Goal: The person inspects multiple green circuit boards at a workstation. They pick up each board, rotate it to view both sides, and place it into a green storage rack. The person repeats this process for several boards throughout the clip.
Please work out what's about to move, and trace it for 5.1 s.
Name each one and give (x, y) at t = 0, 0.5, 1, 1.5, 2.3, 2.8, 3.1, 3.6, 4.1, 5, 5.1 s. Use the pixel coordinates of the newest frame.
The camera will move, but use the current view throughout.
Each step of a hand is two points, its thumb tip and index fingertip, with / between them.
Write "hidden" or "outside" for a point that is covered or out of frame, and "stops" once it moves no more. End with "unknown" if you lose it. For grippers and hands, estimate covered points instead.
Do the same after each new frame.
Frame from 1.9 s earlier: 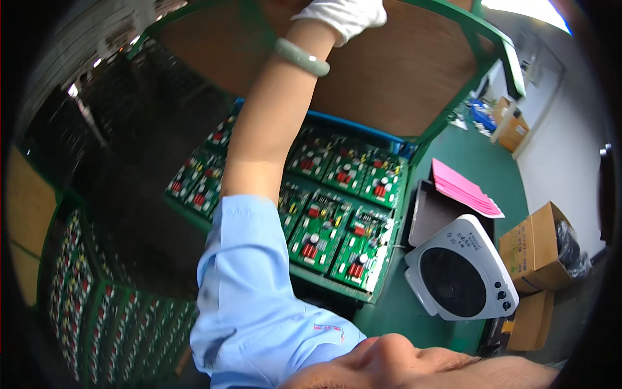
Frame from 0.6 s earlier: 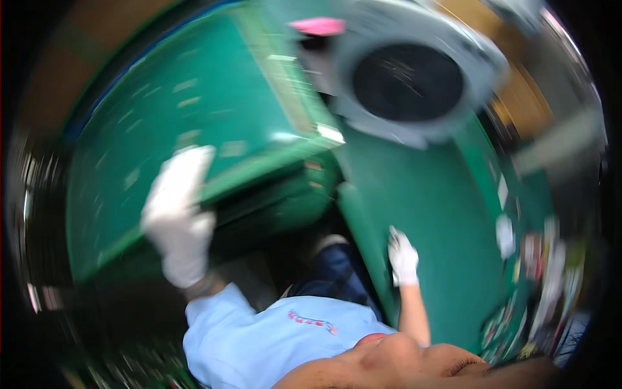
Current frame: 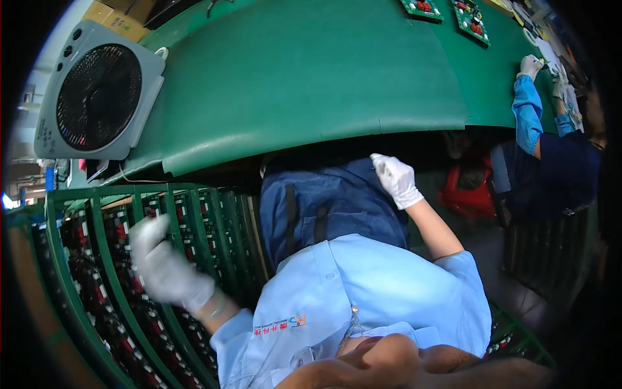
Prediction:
green circuit board with red capacitors: (420, 4) (420, 4) (420, 4) (420, 4) (408, 3) (337, 18) (308, 43) (310, 46) (314, 50) (304, 45) (304, 46)
left hand: (158, 241)/(151, 224) (263, 174)/(265, 181) (265, 150)/(262, 147) (262, 163)/(264, 152) (293, 44)/(300, 44) (284, 40)/(283, 28) (282, 55)/(278, 36) (281, 51)/(278, 35) (259, 47)/(262, 63) (249, 40)/(250, 35) (248, 41)/(250, 36)
right hand: (373, 162)/(372, 161) (388, 132)/(391, 131) (398, 148)/(401, 151) (440, 167)/(440, 166) outside (333, 0)/outside (304, 36)/(295, 35) (363, 23)/(355, 16) (372, 20)/(373, 18) (359, 28)/(355, 27) (358, 28)/(354, 27)

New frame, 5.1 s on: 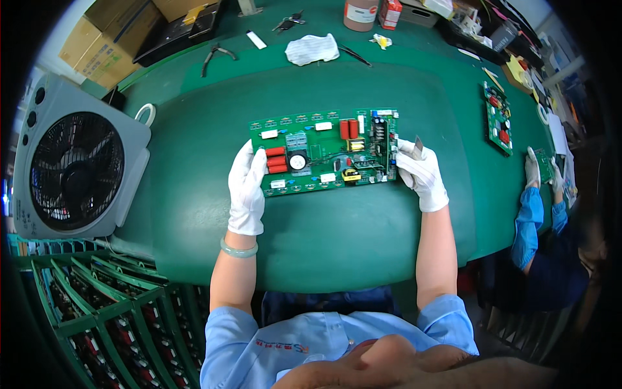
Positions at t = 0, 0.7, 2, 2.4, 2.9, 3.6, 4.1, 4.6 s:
green circuit board with red capacitors: (325, 152) (323, 156) (314, 159) (315, 160) (314, 160) (314, 162) (318, 162) (323, 164)
left hand: (261, 152)/(262, 136) (254, 154)/(257, 138) (246, 153)/(254, 139) (249, 152)/(258, 139) (247, 153)/(254, 142) (248, 154)/(253, 141) (251, 154)/(257, 140) (253, 156)/(266, 140)
right hand: (395, 154)/(388, 141) (404, 160)/(395, 157) (396, 165)/(389, 163) (394, 165)/(386, 165) (391, 165)/(385, 166) (393, 164)/(388, 165) (395, 161)/(390, 163) (400, 158)/(395, 157)

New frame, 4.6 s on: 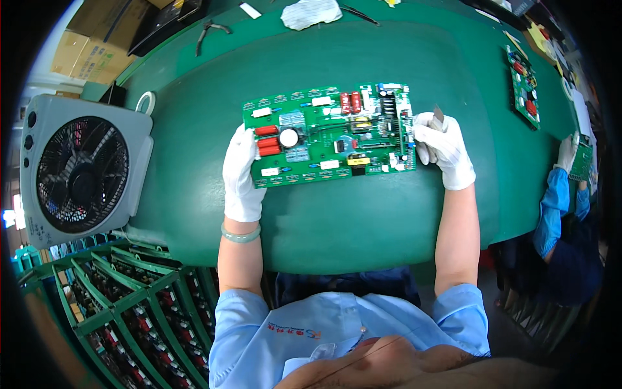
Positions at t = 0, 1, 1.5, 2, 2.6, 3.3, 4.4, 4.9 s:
small metal blade with taped grip: (437, 118) (413, 101) hidden hidden hidden hidden hidden hidden
left hand: (245, 137)/(260, 117) (295, 129)/(291, 122) (309, 137)/(302, 120) (306, 136)/(299, 123) (307, 136)/(298, 123) (304, 136)/(298, 122) (301, 132)/(296, 121) (302, 129)/(298, 117)
right hand: (414, 128)/(408, 126) (410, 112)/(414, 104) (364, 167)/(357, 150) (359, 167)/(358, 154) (361, 167)/(364, 157) (364, 170)/(369, 163) (361, 170)/(369, 164) (350, 195)/(367, 187)

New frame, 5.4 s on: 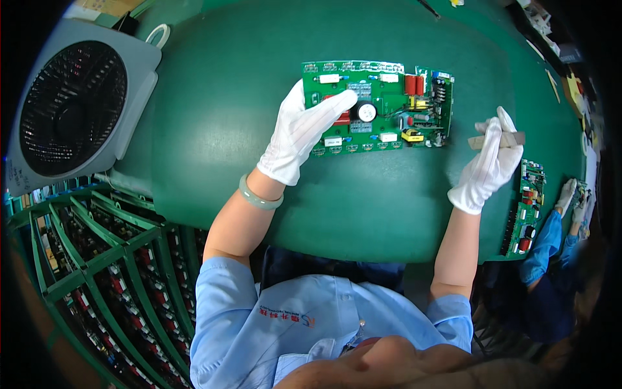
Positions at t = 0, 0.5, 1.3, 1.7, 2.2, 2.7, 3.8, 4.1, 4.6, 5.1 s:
green circuit board with red capacitors: (378, 107) (385, 113) (372, 102) (378, 102) (381, 102) (374, 100) (397, 118) stops
small metal blade with taped grip: (496, 141) (480, 99) (452, 85) (449, 80) (448, 82) (454, 87) (375, 185) (371, 182) (350, 188) (326, 195)
left hand: (349, 97)/(343, 82) (348, 109)/(344, 86) (244, 68)/(260, 71) (288, 190)/(279, 151) (414, 305)/(444, 289) (265, 90)/(270, 44) (347, 139)/(366, 112) (348, 136)/(366, 109) (339, 135)/(369, 111) (336, 131)/(372, 107)
right hand: (491, 122)/(492, 111) (469, 104)/(459, 103) (442, 100)/(436, 91) (442, 96)/(427, 86) (441, 89)/(429, 101) (444, 100)/(434, 89) (395, 182)/(387, 148) (393, 180)/(385, 147) (370, 186)/(359, 152) (345, 190)/(330, 156)

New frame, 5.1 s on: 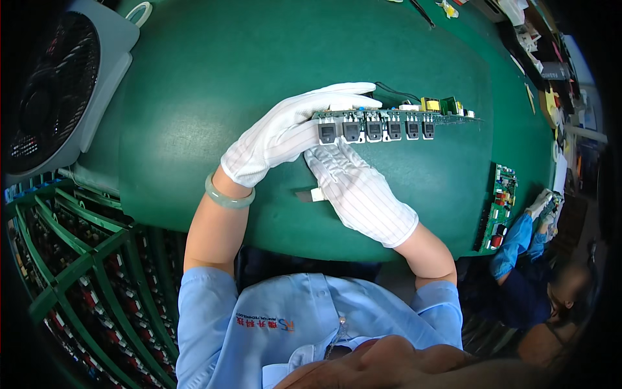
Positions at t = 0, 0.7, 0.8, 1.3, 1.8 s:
green circuit board with red capacitors: (394, 119) (390, 119) (392, 117) (400, 113) (374, 101)
small metal blade with taped grip: (312, 195) (357, 210) (355, 211) (357, 177) (433, 141)
left hand: (340, 131)/(373, 109) (328, 129)/(371, 108) (326, 129)/(370, 108) (316, 119)/(366, 102) (331, 92)/(331, 88)
right hand: (331, 190)/(318, 155) (353, 202)/(339, 182) (351, 207)/(339, 182) (363, 173)/(355, 148) (422, 134)/(418, 125)

